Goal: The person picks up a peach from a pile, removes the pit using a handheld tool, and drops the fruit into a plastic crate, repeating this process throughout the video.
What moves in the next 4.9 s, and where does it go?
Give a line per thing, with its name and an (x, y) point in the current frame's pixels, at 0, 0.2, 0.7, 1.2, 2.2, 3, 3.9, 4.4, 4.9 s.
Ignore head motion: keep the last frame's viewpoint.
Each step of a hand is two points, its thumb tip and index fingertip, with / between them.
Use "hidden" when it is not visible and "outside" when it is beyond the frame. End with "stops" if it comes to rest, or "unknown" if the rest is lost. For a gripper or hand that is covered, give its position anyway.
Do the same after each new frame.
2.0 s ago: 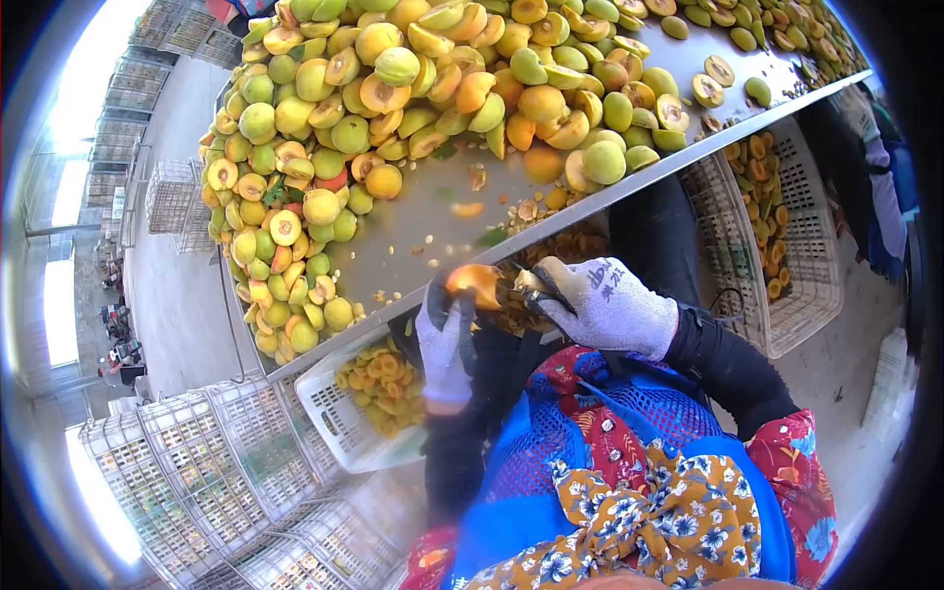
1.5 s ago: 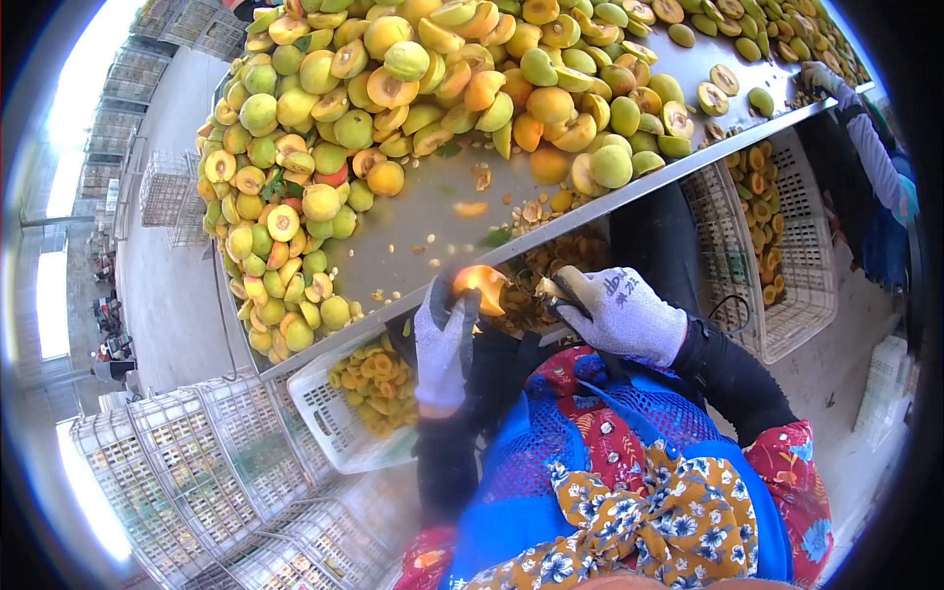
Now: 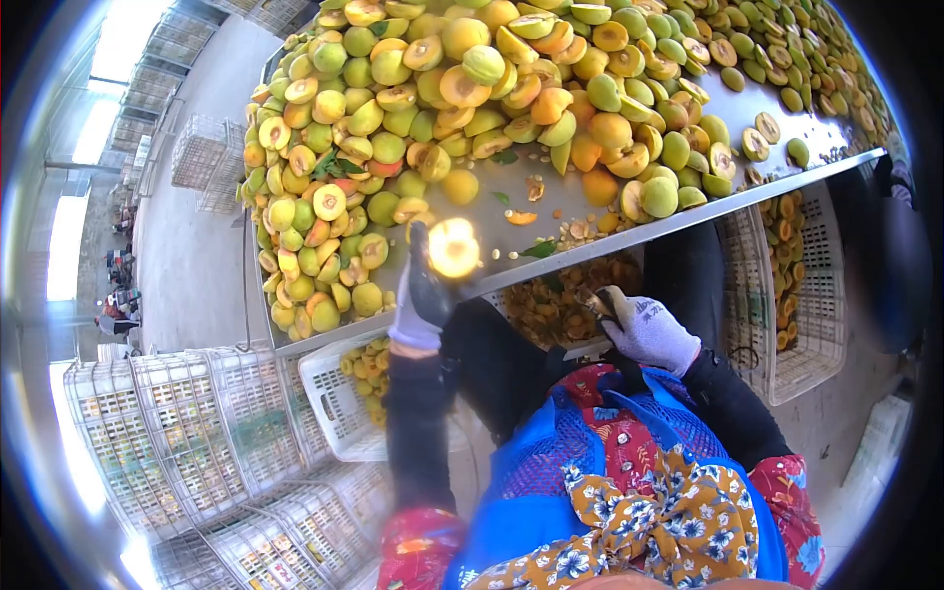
wooden-handled pitting tool: (605, 307) (589, 315) (583, 328) (579, 328) (587, 341) (601, 352) (625, 330) (587, 317) (573, 322)
yellow peach half: (453, 248) (518, 283) (543, 306) (556, 309) (573, 321) (583, 328) (556, 316) hidden hidden
yellow-green peach half: hidden (426, 236) (426, 236) (426, 236) (426, 236) (426, 236) (426, 236) (426, 236) (539, 297)
left hand: (415, 227)/(455, 221) (477, 255)/(525, 258) (502, 281)/(549, 267) (531, 308)/(545, 268) (597, 323)/(578, 295) (572, 310)/(583, 306) (574, 318)/(557, 291) (422, 240)/(394, 234) (501, 281)/(526, 273)
right hand: (605, 320)/(605, 303) (590, 329)/(600, 311) (584, 343)/(597, 329) (576, 347)/(583, 338) (587, 355)/(603, 340) (588, 361)/(588, 378) (633, 320)/(625, 357) (594, 319)/(585, 340) (577, 334)/(591, 321)

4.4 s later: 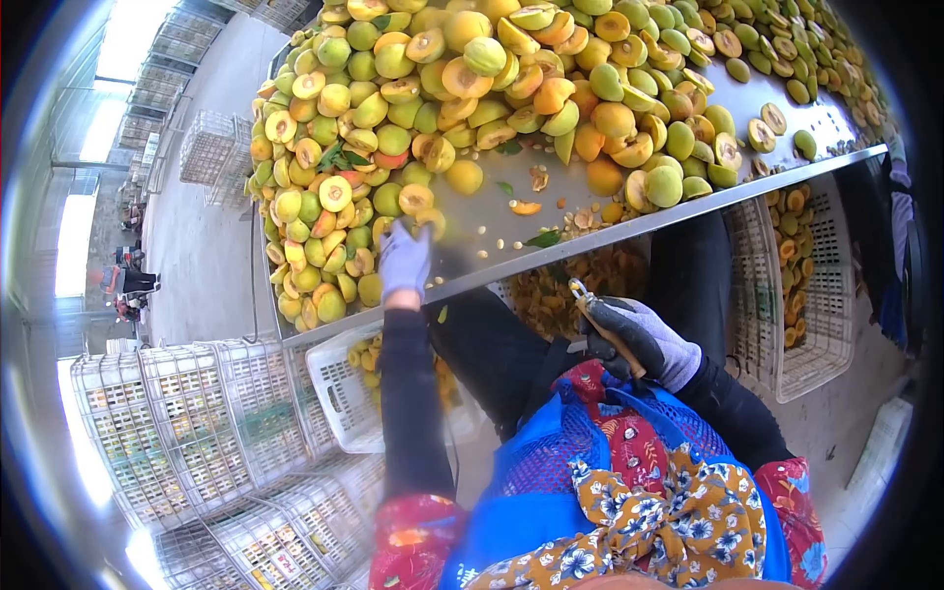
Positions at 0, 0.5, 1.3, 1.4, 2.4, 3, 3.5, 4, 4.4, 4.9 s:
wooden-handled pitting tool: (588, 305) (575, 311) (591, 330) (591, 335) (629, 317) (590, 317) (566, 319) (566, 340) (574, 344) (611, 307)
yellow-green peach half: (429, 224) (542, 285) (572, 311) (573, 314) (536, 325) hidden hidden hidden hidden hidden
yellow-green peach half: (409, 236) (409, 236) (409, 236) (409, 236) (409, 236) (404, 235) (539, 303) (554, 324) (567, 318) (514, 308)
left hand: (427, 230)/(399, 224) (504, 270)/(529, 262) (587, 316)/(561, 286) (587, 317)/(563, 289) (542, 332)/(520, 307) (408, 229)/(391, 221) (519, 282)/(536, 270) (522, 297)/(544, 295) (542, 293)/(567, 295) (514, 301)/(514, 287)
right hand: (596, 308)/(587, 329) (579, 322)/(594, 310) (591, 348)/(606, 331) (591, 353)/(603, 337) (642, 303)/(635, 341) (593, 313)/(586, 340) (568, 339)/(586, 322) (561, 365)/(571, 352) (584, 327)/(585, 366) (623, 292)/(616, 327)

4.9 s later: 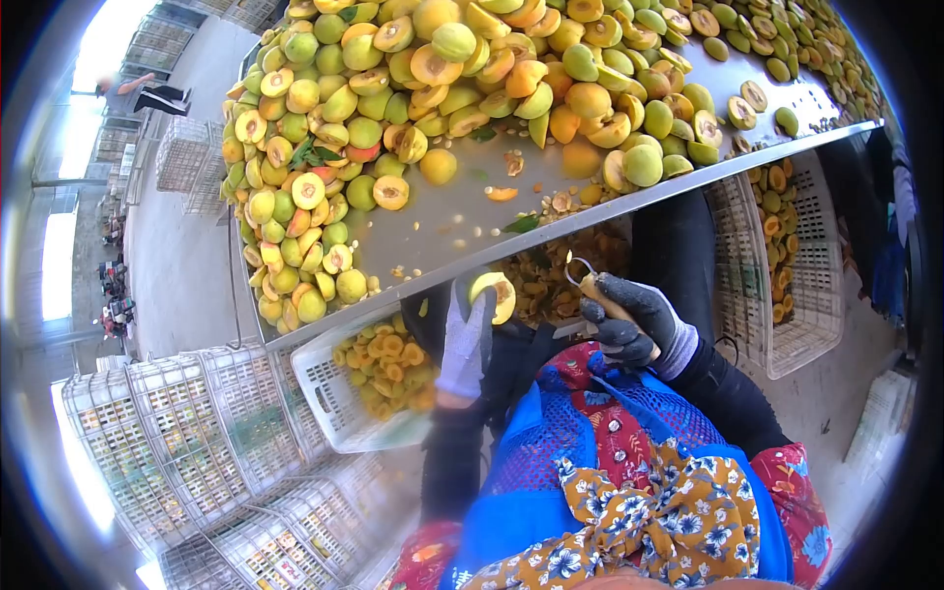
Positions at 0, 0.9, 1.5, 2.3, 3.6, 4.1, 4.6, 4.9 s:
wooden-handled pitting tool: (594, 291) (583, 296) (558, 305) (574, 321) (604, 290) (604, 289) (605, 273) (568, 306)
yellow peach half: (391, 192) (415, 189) (534, 285) (564, 293) hidden hidden hidden hidden
yellow-green peach half: (454, 41) (454, 41) (454, 41) (454, 41) (454, 41) (507, 201) (519, 260) (545, 290)
left hand: (493, 289)/(493, 275) (419, 193)/(394, 178) (523, 273)/(537, 261) (547, 276)/(563, 270) (424, 306)/(394, 297) (509, 207)/(488, 189) (513, 256)/(515, 242) (555, 296)/(532, 257)
right hand: (606, 274)/(600, 311) (583, 298)/(579, 326) (559, 324)/(575, 309) (584, 307)/(590, 342) (608, 280)/(586, 292) (607, 283)/(590, 272) (610, 269)/(599, 290) (572, 322)/(587, 304)

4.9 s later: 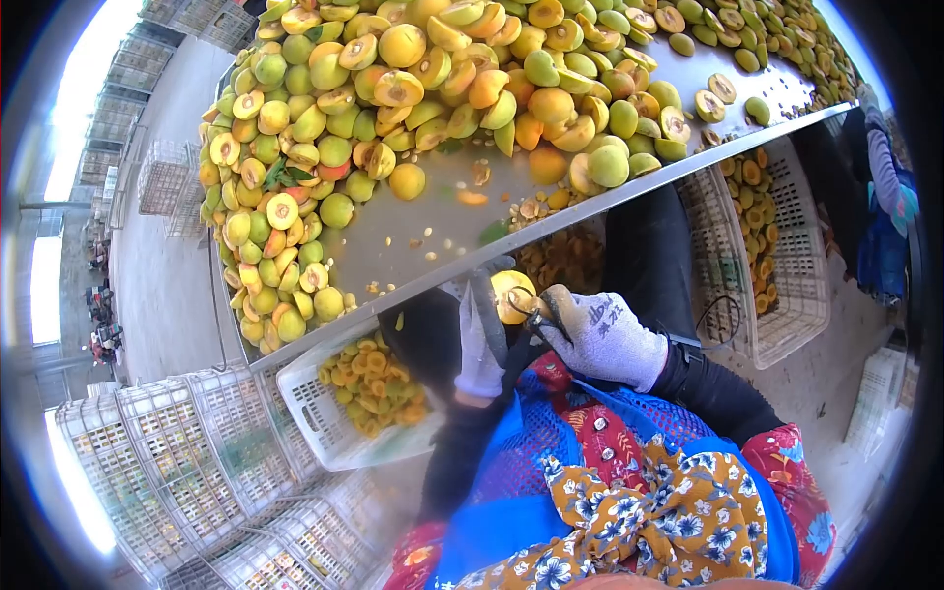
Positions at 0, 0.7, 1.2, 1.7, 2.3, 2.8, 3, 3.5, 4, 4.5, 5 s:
wooden-handled pitting tool: (537, 311) (543, 311) (553, 317) (549, 323) (561, 333) (574, 292) (573, 282) (557, 274) (542, 278) (532, 299) (552, 304)
yellow-green peach half: (512, 296) (529, 290) (537, 297) (537, 303) (547, 310) (523, 288) (490, 292) hidden hidden hidden hidden
golden yellow peach half: (406, 181) (406, 181) (406, 181) (406, 181) (406, 181) (406, 181) (406, 181) (406, 181) (481, 250) (510, 274) (531, 281)
left hand: (525, 303)/(499, 265) (502, 276)/(520, 274) (517, 291)/(534, 282) (513, 280)/(535, 277) (521, 289)/(546, 289) (531, 281)/(532, 272) (489, 299)/(476, 284) (413, 197)/(388, 179) (446, 250)/(471, 222) (482, 274)/(493, 243) (525, 274)/(528, 257)
right hand: (542, 328)/(556, 309) (543, 325)/(560, 314) (553, 334)/(565, 316) (541, 328)/(542, 343) (563, 314)/(566, 348) (582, 278)/(574, 314) (581, 267)/(573, 298) (559, 273)/(561, 298) (545, 299)/(554, 284) (526, 318)/(538, 304) (558, 294)/(557, 330)

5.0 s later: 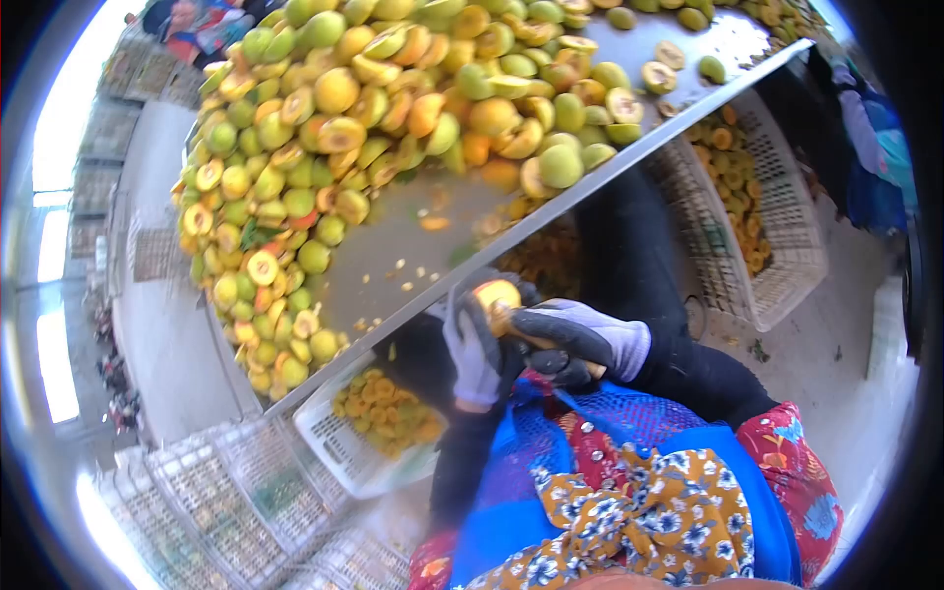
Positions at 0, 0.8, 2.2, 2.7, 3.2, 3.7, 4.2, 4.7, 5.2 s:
wooden-handled pitting tool: (513, 324) (539, 339) (514, 335) (525, 334) (541, 347) (546, 347) (521, 341) (499, 333) (512, 343)
golden yellow peach half: (496, 301) (478, 326) hidden hidden hidden hidden hidden hidden hidden
yellow peach half: hidden hidden (484, 319) (508, 316) (522, 320) (516, 317) hidden hidden hidden
yellow-green peach half: hidden hidden (359, 318) (359, 318) (359, 318) (359, 318) (359, 318) (454, 315) (492, 330)
left hand: (485, 298)/(488, 279) (468, 325)/(470, 308) (500, 321)/(477, 289) (494, 307)/(486, 297) (497, 313)/(515, 297) (501, 328)/(504, 315) (357, 318)/(335, 326) (415, 300)/(453, 286) (470, 309)/(488, 309)
right hand: (518, 314)/(522, 348) (544, 335)/(525, 353) (519, 347)/(532, 327) (522, 337)/(532, 361) (539, 327)/(551, 359) (548, 320)/(548, 361) (521, 337)/(529, 359) (511, 351)/(516, 324) (516, 362)/(529, 342)

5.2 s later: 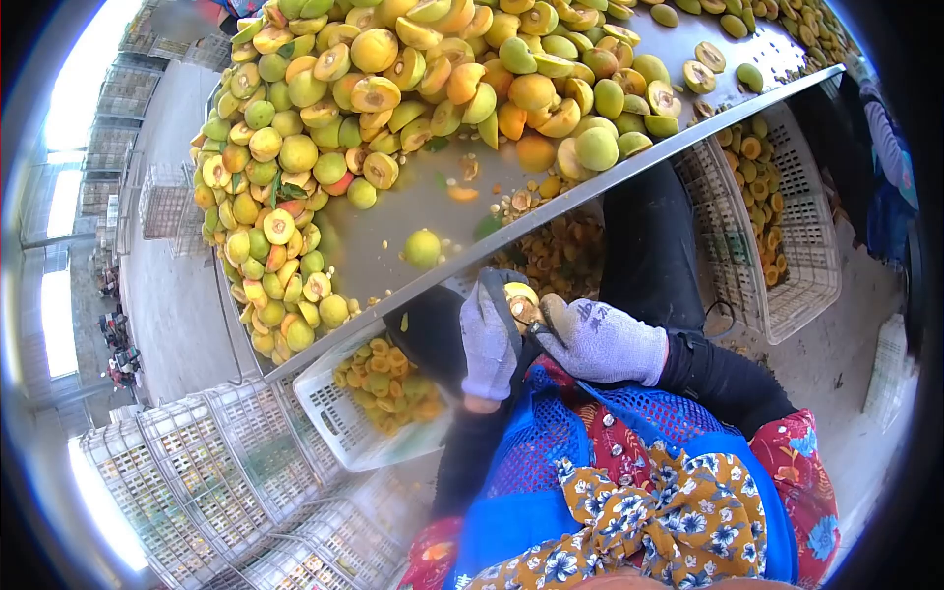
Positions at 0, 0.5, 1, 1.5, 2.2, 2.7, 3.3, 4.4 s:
wooden-handled pitting tool: (537, 320) (557, 329) (580, 294) (566, 297) (540, 288) (543, 311) (581, 303) (533, 287)
yellow-green peach half: (519, 304) (544, 298) (479, 315) hidden hidden hidden hidden hidden
yellow-green peach half: (422, 248) (422, 248) (422, 248) (422, 248) (509, 263) (527, 294) (519, 278) hidden
yellow peach half: (381, 170) (381, 170) (381, 170) (381, 170) (381, 170) (381, 170) (381, 170) (468, 258)
left hand: (498, 280)/(515, 283) (534, 278)/(537, 282) (471, 314)/(463, 297) (360, 351)/(342, 355) (481, 260)/(485, 239) (507, 275)/(531, 269) (560, 280)/(530, 259) (422, 236)/(467, 226)
right hand: (540, 340)/(554, 321) (559, 309)/(562, 346) (588, 276)/(582, 314) (568, 288)/(560, 319) (544, 307)/(554, 289) (546, 328)/(560, 311) (585, 283)/(588, 324) (535, 308)/(551, 284)

